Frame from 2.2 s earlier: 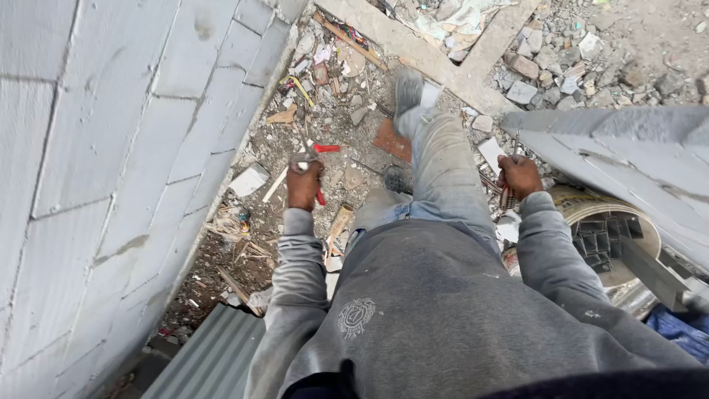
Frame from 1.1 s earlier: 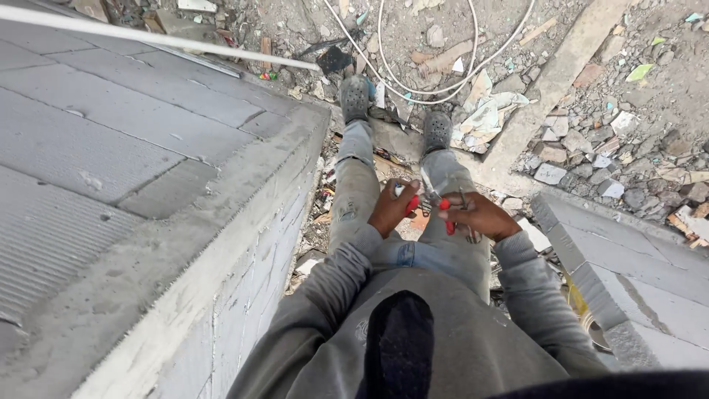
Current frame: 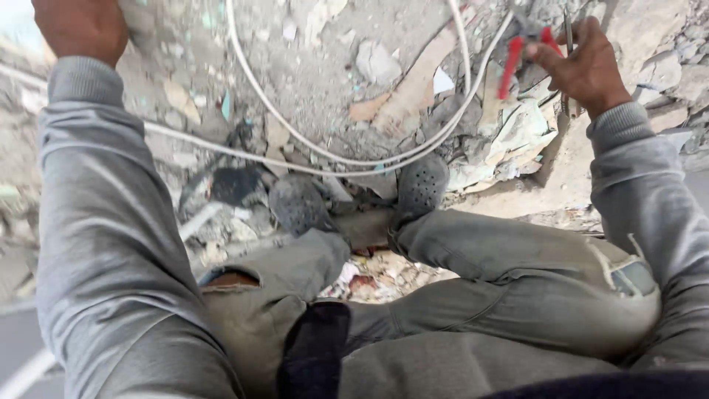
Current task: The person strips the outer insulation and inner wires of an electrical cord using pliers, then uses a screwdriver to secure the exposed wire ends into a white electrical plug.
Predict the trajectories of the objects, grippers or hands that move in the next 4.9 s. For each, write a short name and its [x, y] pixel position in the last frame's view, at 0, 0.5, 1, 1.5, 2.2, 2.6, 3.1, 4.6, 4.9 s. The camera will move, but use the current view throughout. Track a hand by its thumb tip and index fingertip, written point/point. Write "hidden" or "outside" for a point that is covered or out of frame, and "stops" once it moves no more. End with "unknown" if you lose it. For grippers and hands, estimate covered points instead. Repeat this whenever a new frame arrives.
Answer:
red-handled pliers: [525, 47] [521, 11] [498, 38] [592, 144] [434, 344] outside [518, 59] [517, 19] [522, 16]
orange-handled screwdriver: [569, 67] [517, 105] [488, 129] stops
white electrical plug: hidden hidden hidden outside [131, 131] hidden hidden hidden hidden
white electrical cord: [354, 173] [332, 173] [432, 279] [426, 394] [354, 295] [357, 245] [359, 258] [337, 206] [339, 220]
right hand: [535, 57]/[562, 48] [510, 84]/[521, 77] [520, 40]/[530, 31] [561, 72]/[566, 69] [429, 330]/[421, 325] [566, 194]/[575, 151] [472, 125]/[534, 65] [481, 81]/[540, 61] [484, 76]/[538, 51]

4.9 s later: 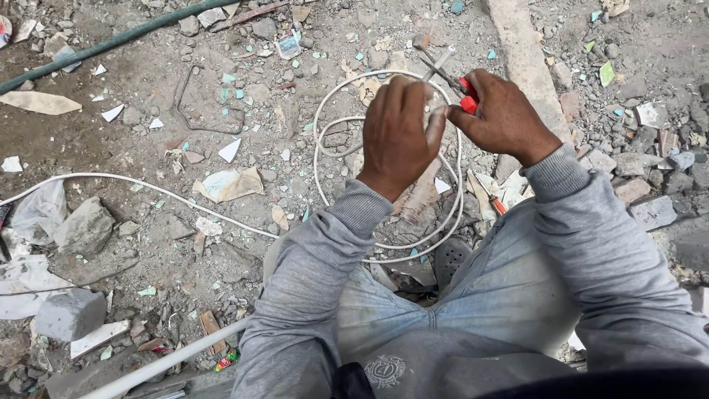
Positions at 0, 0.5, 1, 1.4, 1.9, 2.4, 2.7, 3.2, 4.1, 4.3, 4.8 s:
red-handled pliers: [456, 86] [448, 93] [444, 93] [445, 97] [445, 104] [449, 110] [445, 103] [452, 109] [445, 108] [450, 106] [448, 114]
white electrical cord: [390, 260] [391, 257] [392, 257] [397, 255] [405, 256] stops
left hand: [443, 118]/[424, 100] [421, 92]/[416, 81] [422, 92]/[416, 84] [422, 95]/[418, 83] [429, 99]/[429, 92] [427, 113]/[435, 109] [430, 104]/[424, 85] [430, 114]/[434, 105] [427, 113]/[433, 112] [434, 110]/[435, 98] [420, 113]/[433, 120]
right hand: [450, 112]/[474, 102] [437, 119]/[456, 87] [435, 119]/[459, 105] [435, 120]/[456, 103] [433, 124]/[456, 99] [434, 122]/[461, 95] [433, 117]/[460, 98] [433, 124]/[459, 97] [434, 123]/[458, 97] [433, 121]/[458, 94] [432, 129]/[454, 95]

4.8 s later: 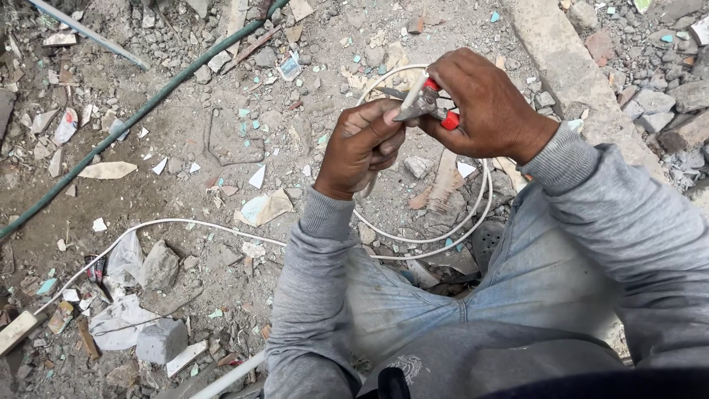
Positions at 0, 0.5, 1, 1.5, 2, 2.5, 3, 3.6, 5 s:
red-handled pliers: [430, 105] [448, 76] [411, 150] [398, 153] [398, 154] [397, 155] [398, 155] [404, 153] [399, 140]
white electrical cord: [408, 257] [411, 258] [413, 257] [406, 255] [409, 251] [413, 249] [410, 252] [410, 253] [405, 240]
left hand: [393, 114]/[410, 117] [326, 95]/[319, 73] [305, 86]/[301, 80] [343, 97]/[333, 83] [349, 101]/[335, 86] [348, 103]/[333, 87] [353, 105]/[337, 90] [366, 121]/[357, 89] [324, 80]/[327, 70]
right hand: [416, 124]/[432, 85] [422, 95]/[430, 100] [394, 157]/[391, 162] [387, 158]/[379, 170] [382, 159]/[377, 169] [382, 163]/[374, 170] [382, 163]/[376, 168] [383, 160]/[387, 173] [383, 149]/[394, 157]

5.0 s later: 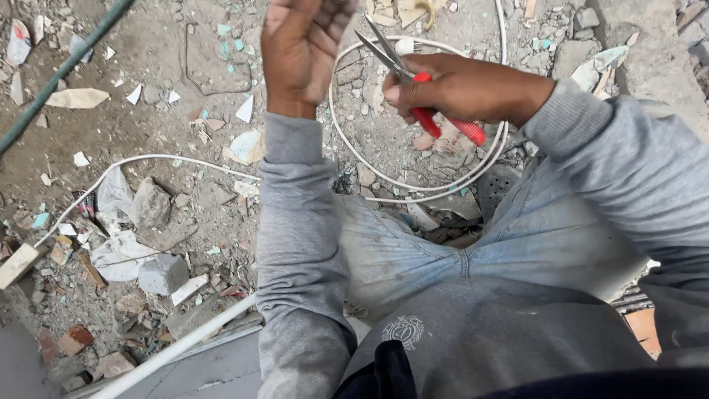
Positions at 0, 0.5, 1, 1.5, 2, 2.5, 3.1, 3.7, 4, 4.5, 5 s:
red-handled pliers: [412, 82] [430, 161] stops
white electrical cord: [415, 201] [422, 218] [426, 227] [423, 237] [423, 246] [423, 247] [426, 248] [419, 243] [421, 242] [417, 245] [414, 245]
left hand: [315, 1]/outside [361, 41]/[372, 30] [388, 54]/[369, 49] [416, 79]/[410, 50] [429, 72]/[408, 39] [399, 46]/[395, 20] [389, 55]/[396, 46] [422, 44]/[416, 33] [426, 49]/[388, 73] [388, 44]/[400, 73] [378, 50]/[406, 70]
right hand: [392, 94]/[405, 103] [396, 82]/[392, 42] [419, 61]/[422, 35] [446, 62]/[426, 62] [443, 49]/[424, 48] [424, 51]/[420, 43] [415, 64]/[419, 74] [436, 15]/[439, 62] [423, 15]/[423, 64] [426, 24]/[432, 71] [448, 14]/[454, 64]

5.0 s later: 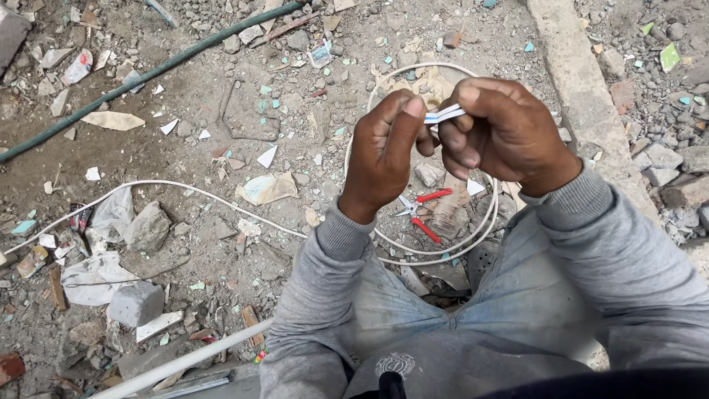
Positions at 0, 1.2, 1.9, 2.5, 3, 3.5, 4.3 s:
left hand: [415, 105]/[429, 125] [387, 95]/[409, 127] [424, 116]/[422, 129] [423, 113]/[420, 106] [428, 111]/[423, 95] [420, 107]/[413, 103] [424, 113]/[430, 95]
right hand: [467, 92]/[465, 127] [473, 81]/[478, 126] [472, 106]/[444, 86] [470, 99]/[454, 102] [460, 99]/[445, 100] [442, 105]/[430, 108] [473, 69]/[465, 69]

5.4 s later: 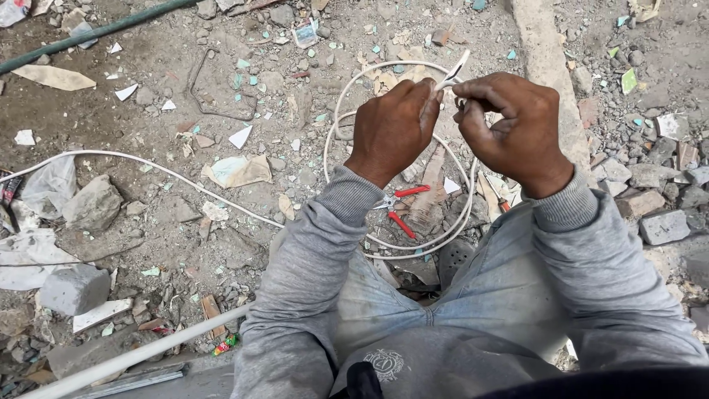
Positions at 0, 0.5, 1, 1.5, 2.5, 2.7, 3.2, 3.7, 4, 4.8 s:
orange-handled screwdriver: [504, 205] [504, 205] [504, 205] [504, 205] [504, 205] [504, 205] [504, 205] [504, 205] [504, 191] [533, 187]
white electrical cord: [393, 257] [393, 259] [394, 258] [393, 259] [394, 260] [391, 261] [395, 256] [402, 213] [417, 200] [418, 242]
left hand: [439, 98]/[429, 84] [462, 117]/[422, 94] [453, 104]/[424, 106] [444, 103]/[426, 106] [446, 97]/[437, 83] [444, 92]/[434, 77] [425, 84]/[420, 80] [421, 106]/[420, 117] [416, 98]/[416, 116] [388, 92]/[404, 113]
right hand: [468, 99]/[460, 87] [469, 104]/[468, 88] [467, 104]/[464, 94] [459, 110]/[457, 97] [462, 86]/[468, 81] [461, 81]/[470, 81] [433, 93]/[449, 100] unknown

